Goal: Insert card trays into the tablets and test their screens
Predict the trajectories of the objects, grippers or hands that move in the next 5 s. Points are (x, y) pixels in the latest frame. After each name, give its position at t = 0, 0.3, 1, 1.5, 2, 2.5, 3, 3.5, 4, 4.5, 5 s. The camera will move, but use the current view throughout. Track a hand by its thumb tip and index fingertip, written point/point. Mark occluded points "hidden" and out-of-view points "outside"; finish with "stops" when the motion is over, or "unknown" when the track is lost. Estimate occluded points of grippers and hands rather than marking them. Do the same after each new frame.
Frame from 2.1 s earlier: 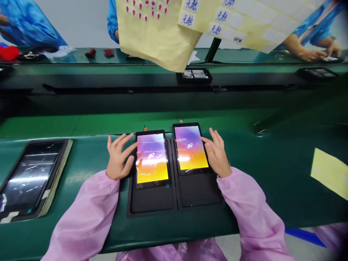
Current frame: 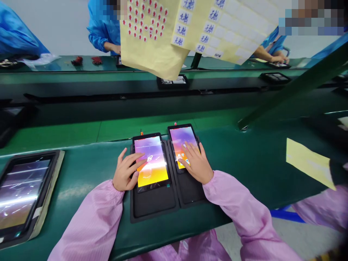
black tablet: (184, 147) (184, 147) (185, 147) (194, 150) (206, 150) (205, 150) (200, 156) (201, 153) (201, 153) (199, 154) (198, 154)
black foam tray: (190, 186) (190, 186) (190, 185) (225, 171) (244, 159) (244, 159) (226, 193) (208, 193) (207, 192) (204, 192) (204, 192)
small card tray with red card: (176, 124) (176, 124) (176, 124) (176, 124) (176, 124) (176, 124) (176, 124) (196, 127) (195, 128) (196, 127) (233, 147)
left hand: (137, 171)/(147, 161) (137, 170)/(146, 161) (130, 166)/(141, 157) (113, 160)/(122, 150) (107, 160)/(116, 150) (108, 158)/(115, 149) (194, 167)/(191, 161) (195, 179)/(186, 154) (192, 178)/(186, 153) (196, 146)/(183, 133) (191, 124)/(191, 129)
right hand: (178, 160)/(181, 146) (180, 166)/(182, 151) (182, 175)/(192, 153) (237, 160)/(258, 152) (192, 156)/(196, 146) (212, 160)/(208, 154) (234, 175)/(239, 185) (200, 125)/(200, 129) (193, 128)/(195, 129) (192, 125)/(196, 127) (235, 140)/(237, 141)

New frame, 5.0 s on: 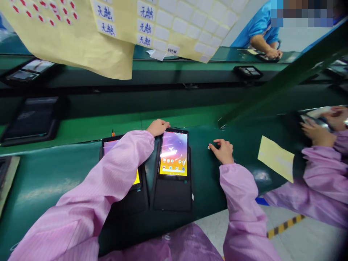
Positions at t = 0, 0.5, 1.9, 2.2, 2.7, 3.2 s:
black tablet: (174, 154) (175, 160) (177, 170) (177, 173) (177, 175) (175, 155)
black foam tray: (173, 194) (169, 203) (176, 210) (175, 211) (173, 215) (181, 184)
left hand: (168, 123)/(169, 128) (166, 173)/(165, 144) (170, 212)/(165, 186) (170, 211)/(166, 186) (169, 209)/(166, 185) (173, 186)/(165, 163)
right hand: (210, 140)/(214, 141) (165, 164)/(169, 151) (169, 174)/(174, 158) (169, 183)/(173, 165) (171, 204)/(174, 183) (180, 192)/(197, 170)

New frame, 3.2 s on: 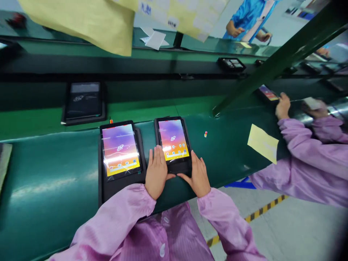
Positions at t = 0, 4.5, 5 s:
black tablet: (173, 141) (199, 83) (199, 83)
black tablet: (120, 150) (123, 151) (143, 155)
black tablet: hidden (68, 179) (94, 179)
black foam tray: (178, 167) (206, 98) (206, 98)
black foam tray: (117, 188) (127, 189) (148, 193)
black foam tray with tape: hidden (60, 224) (89, 222)
left hand: (171, 169)/(164, 148) (30, 226)/(34, 224) (94, 222)/(51, 212)
right hand: (178, 173)/(194, 152) (129, 202)/(135, 183) (152, 203)/(156, 199)

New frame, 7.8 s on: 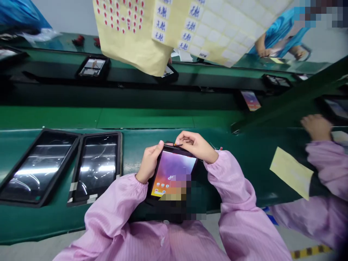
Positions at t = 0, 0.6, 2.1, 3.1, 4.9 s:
black tablet: (173, 174) (170, 192) (170, 200) (165, 203) (171, 132)
black foam tray: (166, 210) (166, 210) (166, 210) (166, 210) (179, 151)
small card tray with orange card: (175, 144) (175, 161) (169, 176) hidden hidden
left hand: (164, 141)/(172, 145) (177, 171)/(172, 158) (165, 169)/(166, 161) (174, 181)/(177, 175) (174, 150)/(161, 132)
right hand: (175, 143)/(178, 144) (174, 163)/(176, 165) (173, 178)/(175, 184) (174, 183)/(175, 185) unknown

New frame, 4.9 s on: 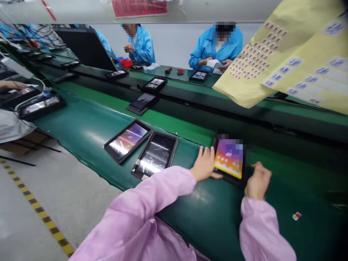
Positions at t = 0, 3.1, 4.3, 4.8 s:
black tablet: (229, 157) (333, 157) stops
black tablet: (156, 154) (202, 171) (201, 201) (208, 206)
black foam tray: (231, 181) (330, 176) stops
black foam tray with tape: (146, 176) (196, 191) (207, 226) (207, 226)
small card tray with orange card: hidden (216, 172) (236, 207) (279, 213)
left hand: (227, 177)/(217, 152) (132, 150)/(125, 136) (217, 163)/(213, 170) (228, 183)/(223, 184)

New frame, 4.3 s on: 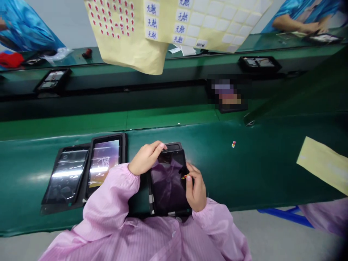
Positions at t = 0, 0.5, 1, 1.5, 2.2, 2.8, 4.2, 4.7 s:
black tablet: (169, 181) (173, 184) (174, 190) (174, 192) (174, 173) (170, 153) (181, 143) (192, 146)
black tablet: (104, 164) (104, 164) (104, 164) (104, 164) (104, 164) (104, 164) (139, 173) (152, 185)
black foam tray with tape: (170, 213) (170, 213) (170, 213) (170, 213) (170, 213) (170, 213) (174, 183) (194, 183)
small card tray with orange card: (185, 176) (200, 173) (143, 178) (138, 181) (139, 127) stops
left hand: (163, 144)/(166, 150) (173, 160)/(172, 162) (149, 166)/(150, 168) (149, 166)/(149, 168) (149, 145)/(160, 142) (143, 128)/(157, 131) (137, 151)/(129, 146) (151, 167)/(138, 156)
right hand: (189, 178)/(185, 175) (209, 170)/(204, 168) (161, 170)/(160, 172) (159, 174)/(161, 182) (177, 194)/(171, 180) (191, 150)/(190, 138) (174, 201)/(191, 170) (235, 139)/(238, 141)

